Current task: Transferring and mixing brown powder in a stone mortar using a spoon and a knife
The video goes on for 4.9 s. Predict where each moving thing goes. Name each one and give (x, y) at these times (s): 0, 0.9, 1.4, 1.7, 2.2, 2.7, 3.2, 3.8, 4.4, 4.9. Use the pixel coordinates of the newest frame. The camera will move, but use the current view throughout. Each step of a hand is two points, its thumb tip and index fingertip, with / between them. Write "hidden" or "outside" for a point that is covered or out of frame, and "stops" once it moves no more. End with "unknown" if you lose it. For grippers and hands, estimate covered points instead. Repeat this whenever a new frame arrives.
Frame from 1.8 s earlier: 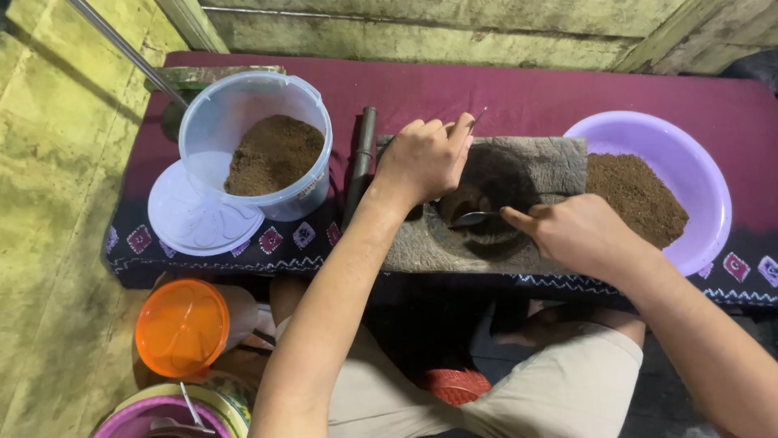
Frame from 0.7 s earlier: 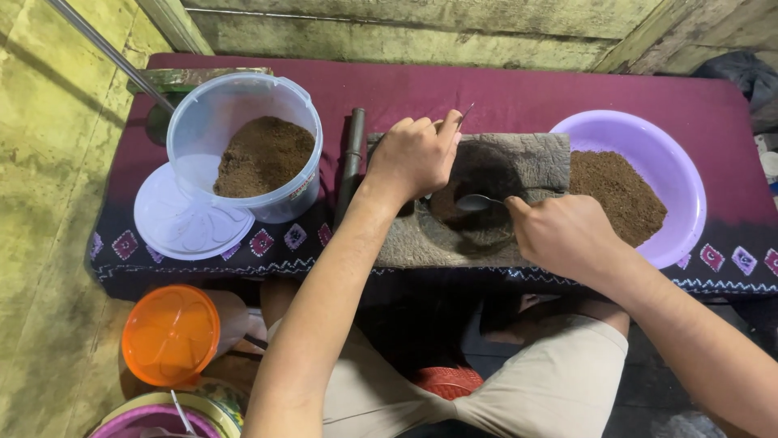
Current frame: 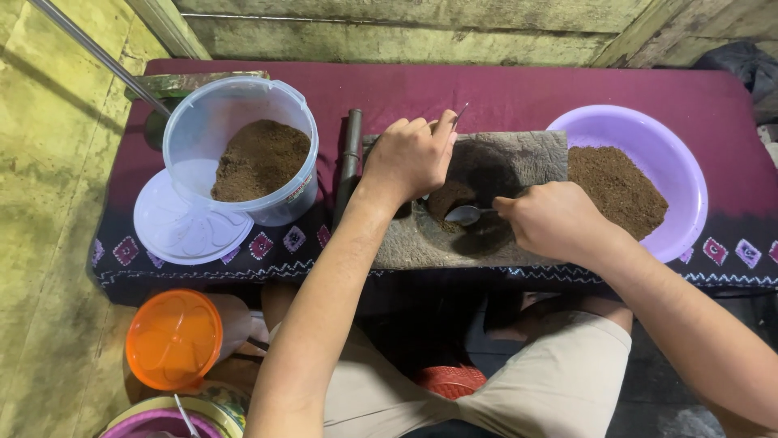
metal spoon: (485, 212) (470, 234) (527, 204) (642, 185) (528, 218) (463, 215) (446, 214) (452, 205) (456, 210) (469, 216)
right hand: (519, 220)/(518, 217) (492, 233)/(487, 229) (558, 216)/(554, 222) (668, 204)/(654, 204) (558, 230)/(558, 230) (495, 231)/(475, 216) (471, 232)/(452, 211) (469, 215)/(457, 203) (481, 214)/(458, 206) (510, 221)/(482, 213)

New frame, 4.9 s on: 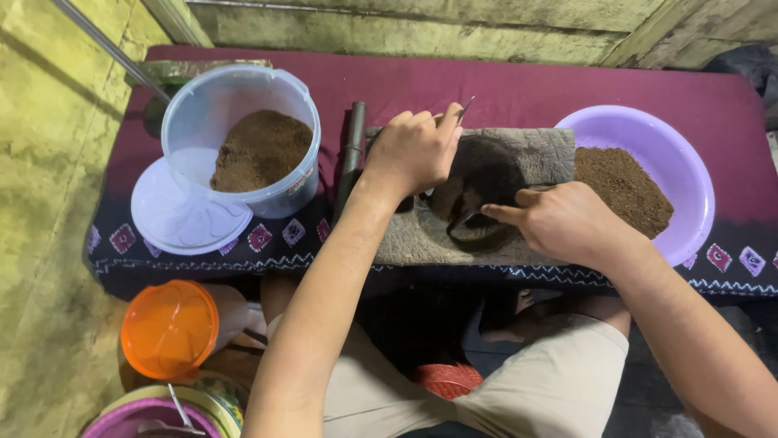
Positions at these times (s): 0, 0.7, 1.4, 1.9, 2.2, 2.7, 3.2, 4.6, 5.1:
metal spoon: (483, 214) (491, 210) (483, 217) (487, 226) (483, 229) (475, 233) (468, 242) (524, 177) (580, 81)
slim metal knife: (461, 117) (460, 121) (462, 121) (462, 119) (459, 121) (458, 121) (456, 120) (451, 131) (461, 130)
left hand: (453, 131)/(452, 104) (452, 136)/(453, 107) (451, 137)/(453, 110) (458, 137)/(456, 110) (458, 139)/(455, 116) (454, 138)/(452, 110) (453, 137)/(451, 106) (453, 131)/(444, 125) (466, 136)/(454, 120)
right hand: (526, 221)/(496, 212) (536, 227)/(508, 207) (513, 228)/(525, 232) (509, 236)/(522, 237) (506, 238)/(521, 240) (496, 242)/(504, 239) (497, 246)/(488, 239) (541, 181)/(546, 176) (608, 39)/(594, 37)

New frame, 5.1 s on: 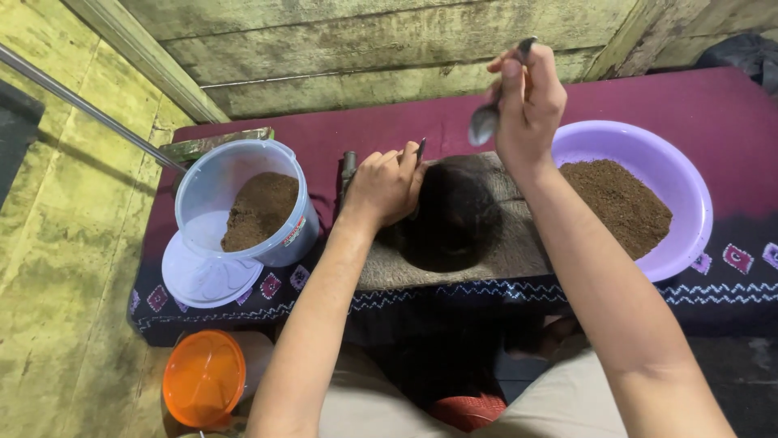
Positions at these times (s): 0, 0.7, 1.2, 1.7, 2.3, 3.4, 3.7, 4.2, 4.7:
metal spoon: (500, 95) (457, 96) (448, 103) (449, 111) (442, 107) (446, 128) stops
slim metal knife: (419, 156) (434, 201) (435, 228) (441, 237) (440, 256) (437, 255) (429, 253) stops
rectangular stone mortar: (447, 221) (437, 217) (440, 217) (441, 222) (435, 221) (434, 228) stops
left hand: (424, 160)/(412, 148) (438, 197)/(437, 188) (437, 213)/(426, 215) (426, 213)/(425, 219) (430, 225)/(433, 228) (418, 234)/(423, 232) (424, 229)/(433, 231) (433, 239)/(433, 240) (432, 247)/(431, 247)
right hand: (510, 57)/(501, 57) (467, 100)/(460, 97) (457, 111)/(459, 110) (453, 118)/(460, 118) (449, 116)/(454, 115) (450, 133)/(449, 124) (450, 135)/(447, 127) (452, 125)/(443, 115) (451, 126)/(443, 116)

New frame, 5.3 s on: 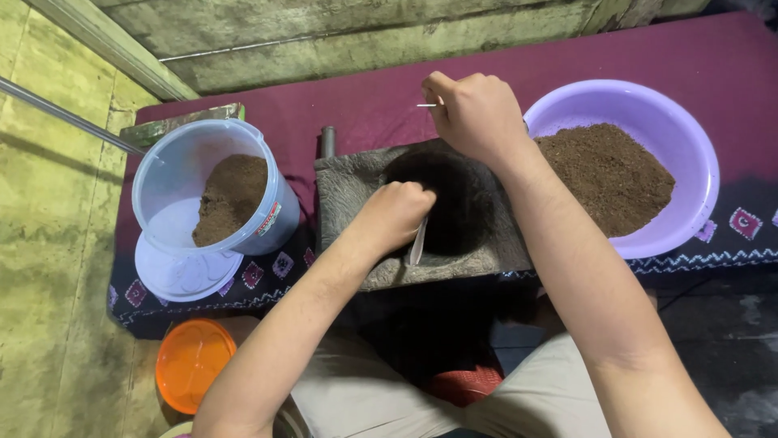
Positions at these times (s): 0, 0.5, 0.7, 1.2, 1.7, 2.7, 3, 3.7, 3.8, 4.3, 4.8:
slim metal knife: (419, 237) (421, 251) (421, 242) (420, 242) (419, 239) (425, 244) (425, 247) (426, 246) (428, 247) (424, 244) (437, 240)
left hand: (418, 212)/(418, 209) (412, 224)/(417, 224) (414, 213)/(416, 212) (416, 218)/(418, 214) (421, 217)/(421, 215) (427, 233)/(430, 229) (421, 218)/(430, 220) (435, 212)/(434, 215) (433, 214)/(435, 218) (433, 210)/(431, 209) (437, 209)/(439, 210)

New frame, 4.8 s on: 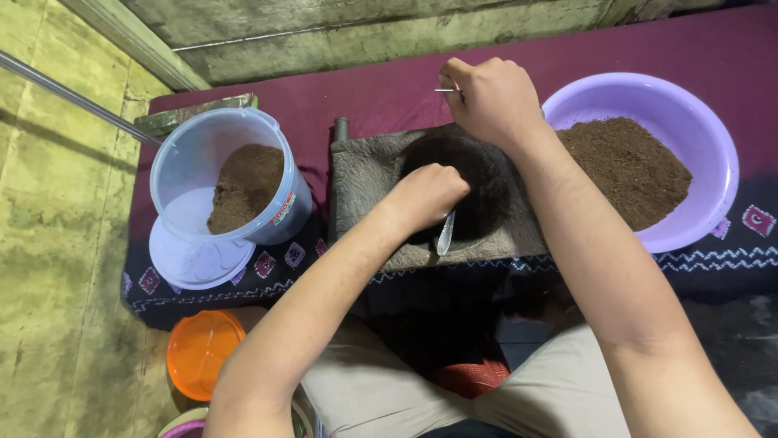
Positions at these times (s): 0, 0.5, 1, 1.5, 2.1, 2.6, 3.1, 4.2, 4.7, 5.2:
metal spoon: (451, 90) (451, 90) (449, 92) (452, 94) (452, 95) (453, 81) (491, 104) (465, 216) (478, 190) (465, 203)
slim metal knife: (447, 227) (438, 223) (443, 231) (440, 245) (418, 222) (378, 145) (422, 143) (418, 150) stops
left hand: (448, 196)/(451, 198) (431, 216)/(437, 218) (438, 197)/(442, 199) (439, 213)/(446, 213) (438, 209)/(457, 191) (403, 112)/(400, 119) (407, 107)/(408, 126) (415, 106)/(406, 85) stops
right hand: (456, 84)/(450, 73) (457, 86)/(448, 77) (457, 90)/(447, 76) (456, 89)/(449, 79) (454, 79)/(452, 79) (444, 58)/(434, 44) (510, 105)/(503, 83) (505, 221)/(475, 217) (507, 202)/(489, 176) (493, 203)/(485, 189)

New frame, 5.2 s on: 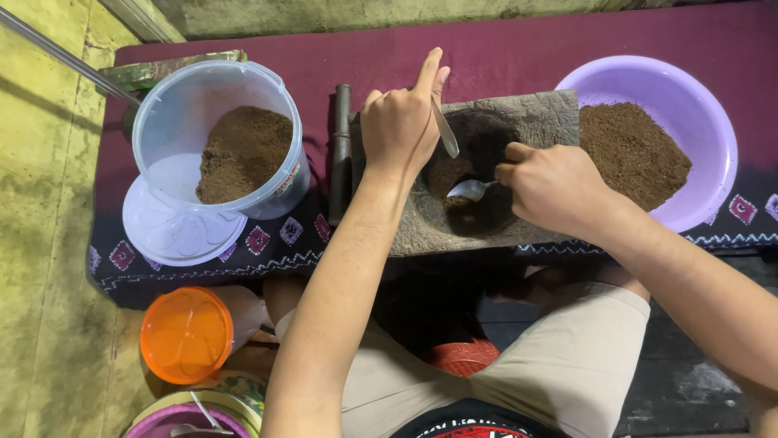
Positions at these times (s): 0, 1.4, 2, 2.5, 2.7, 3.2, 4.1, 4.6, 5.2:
metal spoon: (489, 185) (669, 158) (499, 176) (475, 183) (465, 171) (484, 180) (482, 210) (475, 219) (640, 214)
left hand: (444, 73)/(433, 53) (450, 71)/(445, 70) (441, 71)/(436, 76) (442, 79)/(439, 87) (443, 79)/(439, 85) (442, 80)/(438, 85) (449, 82)/(439, 82) (454, 85)/(445, 77) (441, 91)/(431, 93)
right hand: (520, 186)/(511, 172) (702, 166)/(682, 173) (530, 184)/(529, 170) (541, 182)/(486, 164) (521, 174)/(478, 155) (524, 184)/(495, 164) (503, 211)/(508, 204) (507, 224)/(501, 214) (665, 237)/(660, 230)

